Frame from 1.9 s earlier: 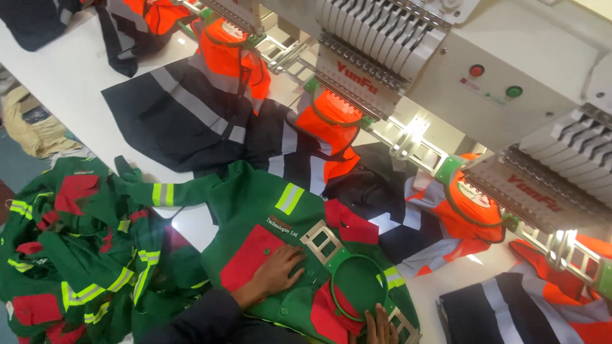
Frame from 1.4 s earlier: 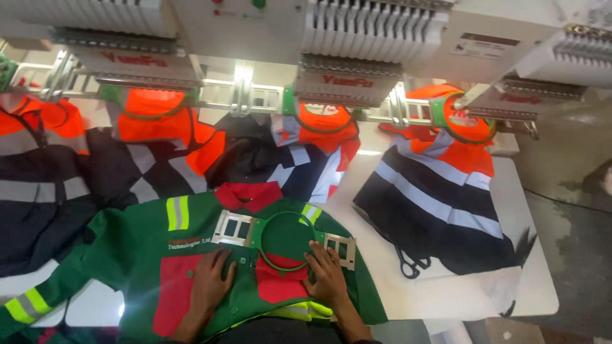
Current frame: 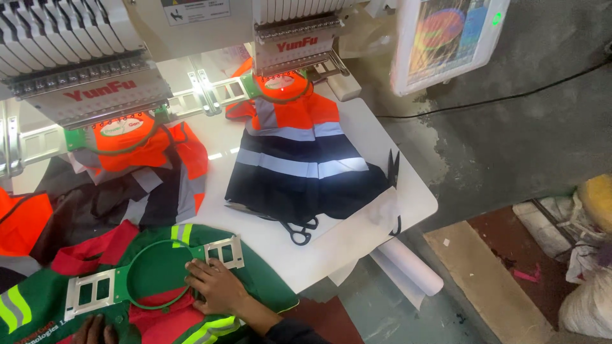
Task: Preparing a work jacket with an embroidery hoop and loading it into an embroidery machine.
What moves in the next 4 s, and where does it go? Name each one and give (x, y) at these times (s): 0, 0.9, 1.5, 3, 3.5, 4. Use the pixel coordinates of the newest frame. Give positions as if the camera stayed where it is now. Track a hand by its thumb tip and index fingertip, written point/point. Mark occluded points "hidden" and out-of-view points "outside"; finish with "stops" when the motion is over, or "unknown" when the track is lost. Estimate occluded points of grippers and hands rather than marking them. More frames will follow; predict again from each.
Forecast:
green embroidery hoop with metal brackets: (161, 274) (144, 280) (141, 280) outside stops
left hand: (107, 324)/(101, 317) (106, 331)/(96, 319) (108, 325)/(100, 316) outside outside outside

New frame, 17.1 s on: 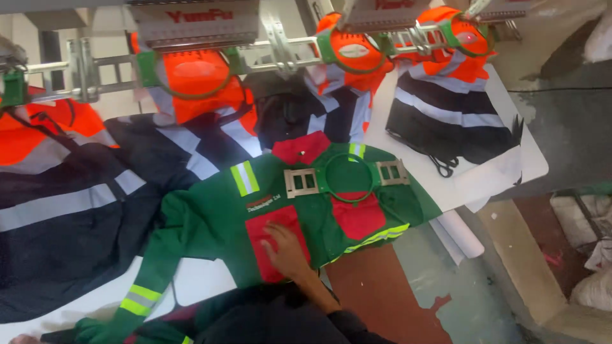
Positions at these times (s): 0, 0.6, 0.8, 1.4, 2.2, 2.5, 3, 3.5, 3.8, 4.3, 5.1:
green work jacket with red pockets: (311, 215) (320, 218) (322, 216) (341, 206) (334, 199) (328, 203) (323, 203) (330, 201) (328, 205) (328, 203) (334, 202)
green embroidery hoop with metal brackets: (348, 178) (348, 178) (349, 178) (379, 175) (362, 166) (366, 164) (371, 164) stops
left hand: (27, 324)/(11, 325) (305, 224)/(289, 204) (278, 217)/(259, 198) (178, 225)/(182, 217) (286, 195)/(283, 193) (322, 163)/(314, 158) (308, 162)/(311, 146) (330, 209)/(324, 199) (329, 213)/(325, 201) (323, 210)/(321, 200) (351, 216)/(341, 200)
right hand: (263, 241)/(263, 228) (367, 210)/(381, 189) (402, 188)/(408, 178) (469, 130)/(471, 135) (402, 164)/(417, 151) (366, 177)/(376, 158) (331, 216)/(339, 208) (340, 202)/(346, 206) (341, 202)/(344, 204) (332, 208)/(330, 204) (379, 192)/(392, 169)

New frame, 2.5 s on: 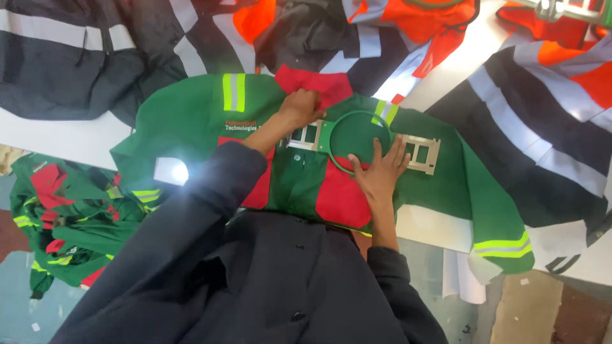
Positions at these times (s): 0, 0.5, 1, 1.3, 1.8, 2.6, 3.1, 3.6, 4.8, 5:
green work jacket with red pockets: (298, 161) (296, 158) (299, 160) (298, 162) (299, 160) (307, 163) (307, 163) (307, 163) (259, 174) (296, 186)
left hand: (322, 114)/(318, 105) (306, 106)/(320, 89) (293, 167)/(294, 153) (293, 171)/(298, 156) (289, 165)/(293, 153) (307, 186)/(307, 164) (292, 168)/(284, 148) (286, 166)/(275, 141) (241, 184)/(227, 159) (256, 181)/(243, 157)
right hand: (349, 156)/(377, 141) (295, 174)/(311, 172) (308, 166)/(316, 174) (310, 166)/(315, 171) (295, 167)/(298, 162) (357, 180)/(389, 165) stops

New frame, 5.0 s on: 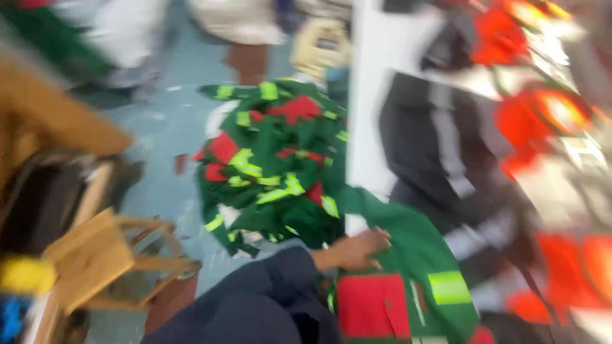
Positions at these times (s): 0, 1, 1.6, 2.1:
green work jacket with red pockets: (397, 301) (412, 295) (412, 295) (423, 310)
green embroidery hoop with metal brackets: (483, 336) (483, 336) (480, 337) outside
left hand: (378, 267)/(385, 242) (378, 222)/(372, 198) (396, 254)/(392, 243) (425, 273)/(438, 250)
right hand: (443, 323)/(470, 318) outside outside outside

